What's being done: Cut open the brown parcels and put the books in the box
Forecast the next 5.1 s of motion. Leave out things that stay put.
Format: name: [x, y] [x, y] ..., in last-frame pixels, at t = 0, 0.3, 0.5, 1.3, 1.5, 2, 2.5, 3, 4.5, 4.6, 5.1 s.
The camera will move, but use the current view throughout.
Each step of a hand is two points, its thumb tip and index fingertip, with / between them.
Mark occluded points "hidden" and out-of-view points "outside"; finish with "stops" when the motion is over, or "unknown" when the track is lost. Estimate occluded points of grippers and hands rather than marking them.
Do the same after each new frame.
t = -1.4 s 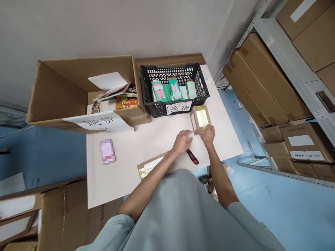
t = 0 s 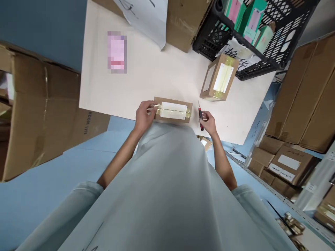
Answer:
brown taped parcel with white labels: [173, 111] [171, 110] [169, 109] [169, 109] [170, 110] [174, 110] [175, 111] [180, 112] [189, 106] stops
red and black utility knife: [201, 118] [183, 113] [165, 108] [164, 108] [174, 110] [199, 114] [202, 117] [205, 115] [198, 113] [193, 115] [182, 118]
left hand: [157, 107]/[157, 104] [157, 110]/[158, 104] [156, 110]/[158, 104] [157, 110]/[159, 104] [157, 110]/[159, 103] [157, 109]/[158, 103] [158, 110]/[159, 104] [170, 114]/[173, 102] [178, 103]/[175, 100] stops

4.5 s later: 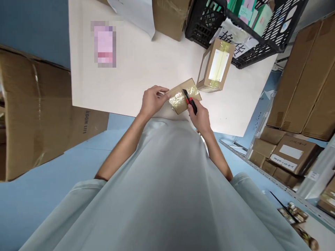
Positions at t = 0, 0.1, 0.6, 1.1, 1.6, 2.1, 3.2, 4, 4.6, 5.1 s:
red and black utility knife: [191, 102] [187, 105] [177, 109] [174, 106] [177, 112] [177, 111] [177, 114] [175, 113] [197, 106] [200, 105]
left hand: [172, 95]/[169, 92] [172, 94]/[168, 91] [172, 94]/[169, 91] [171, 95]/[169, 92] [169, 95]/[168, 92] [169, 96]/[168, 93] [170, 97]/[168, 94] [168, 97]/[167, 94] [166, 93]/[166, 92] [184, 111]/[191, 96]
right hand: [189, 104]/[186, 100] [185, 108]/[183, 102] [178, 113]/[176, 104] [178, 112]/[175, 105] [182, 119]/[179, 111] [180, 117]/[178, 108] [183, 120]/[177, 114] [183, 120]/[177, 113] [197, 110]/[195, 102] [199, 106]/[197, 103]

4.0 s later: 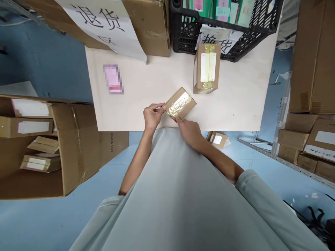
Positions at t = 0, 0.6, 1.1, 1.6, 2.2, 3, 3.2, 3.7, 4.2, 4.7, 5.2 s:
brown taped parcel with white labels: [180, 105] [180, 105] [179, 105] [177, 107] [177, 107] [177, 109] [178, 110] [171, 112] [165, 115] [175, 113] [175, 112]
red and black utility knife: [176, 120] [193, 110] [198, 107] [196, 112] [195, 112] [194, 111] [197, 118] [200, 107] [190, 113] [197, 108] [168, 115]
left hand: [167, 107]/[166, 105] [164, 104]/[164, 103] [184, 117]/[187, 102] [187, 114]/[190, 105] [189, 114]/[191, 105] [188, 114]/[191, 107] [188, 114]/[191, 107] [170, 118]/[172, 106] [160, 123]/[153, 110] [161, 116]/[159, 108] [162, 117]/[162, 111]
right hand: [183, 126]/[178, 119] [194, 113]/[191, 106] [197, 109]/[195, 107] [196, 114]/[193, 111] [195, 115]/[193, 109] [193, 116]/[194, 109] [198, 122]/[198, 116] [198, 109]/[196, 106] [185, 107]/[186, 110] [195, 110]/[194, 110] [170, 116]/[169, 113]

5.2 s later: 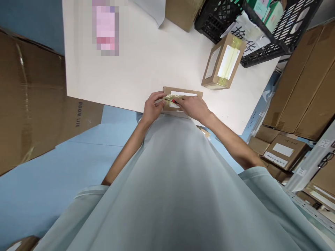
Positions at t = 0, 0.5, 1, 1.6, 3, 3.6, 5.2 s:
brown taped parcel with white labels: [182, 100] [182, 100] [183, 102] [184, 102] [189, 99] [190, 102] [191, 104]
red and black utility knife: [175, 102] [174, 100] [194, 102] [207, 108] [206, 98] [192, 111] [184, 123]
left hand: [166, 101]/[166, 95] [167, 101]/[167, 95] [169, 100]/[167, 95] [167, 100]/[168, 95] [174, 103]/[174, 100] [183, 96]/[178, 94] [178, 98]/[179, 96]
right hand: [178, 103]/[175, 100] [178, 102]/[174, 98] [196, 105]/[193, 104] [207, 109]/[205, 108] [206, 100]/[201, 99] [192, 115]/[192, 106] [184, 130]/[184, 118]

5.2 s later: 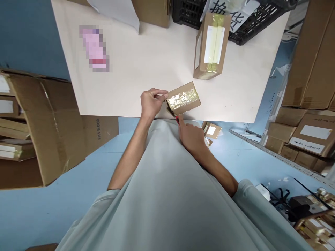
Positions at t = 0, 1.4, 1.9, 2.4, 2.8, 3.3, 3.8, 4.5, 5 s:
brown taped parcel with white labels: [183, 99] [166, 97] [166, 97] [166, 98] [167, 101] [167, 101] [169, 103] [169, 105] [171, 104]
red and black utility knife: [177, 119] [194, 84] [186, 81] [185, 80] [197, 93] [211, 93] [204, 111] [208, 122] [224, 112]
left hand: [167, 95]/[168, 93] [180, 99]/[182, 98] [179, 99]/[181, 96] [179, 100]/[181, 98] [179, 101]/[180, 100] [179, 102]/[180, 101] [180, 107]/[182, 105] [180, 107]/[182, 105] [181, 108]/[181, 102]
right hand: [178, 127]/[178, 115] [189, 107]/[187, 104] [188, 107]/[188, 102] [186, 109]/[189, 100] [189, 117]/[190, 108] [186, 112]/[188, 102] [189, 122]/[190, 114] [190, 122]/[189, 117] [200, 116]/[203, 110]

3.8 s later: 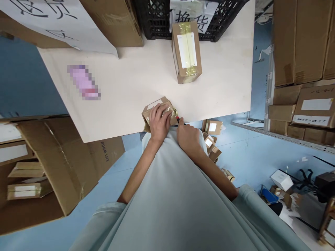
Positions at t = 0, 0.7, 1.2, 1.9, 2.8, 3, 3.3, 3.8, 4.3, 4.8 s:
brown taped parcel with white labels: [159, 114] [160, 115] [161, 113] [153, 102] [143, 106] [137, 106] [150, 101] [157, 104] stops
red and black utility knife: [178, 119] [183, 127] [195, 115] [194, 99] [191, 98] stops
left hand: [170, 114]/[172, 112] [170, 114]/[172, 112] [171, 115]/[170, 109] [159, 116]/[143, 84] [128, 123]/[118, 95] [128, 122]/[110, 98] [144, 118]/[129, 99] [139, 113]/[140, 117] [148, 120]/[135, 108] [147, 120]/[133, 107]
right hand: [182, 127]/[182, 118] [183, 126]/[181, 121] [191, 118]/[194, 112] [195, 107]/[197, 100] [167, 106]/[166, 104] [158, 102]/[158, 100] [167, 97]/[168, 98] [173, 99]/[175, 91] [169, 90]/[169, 90] [169, 83]/[168, 81]

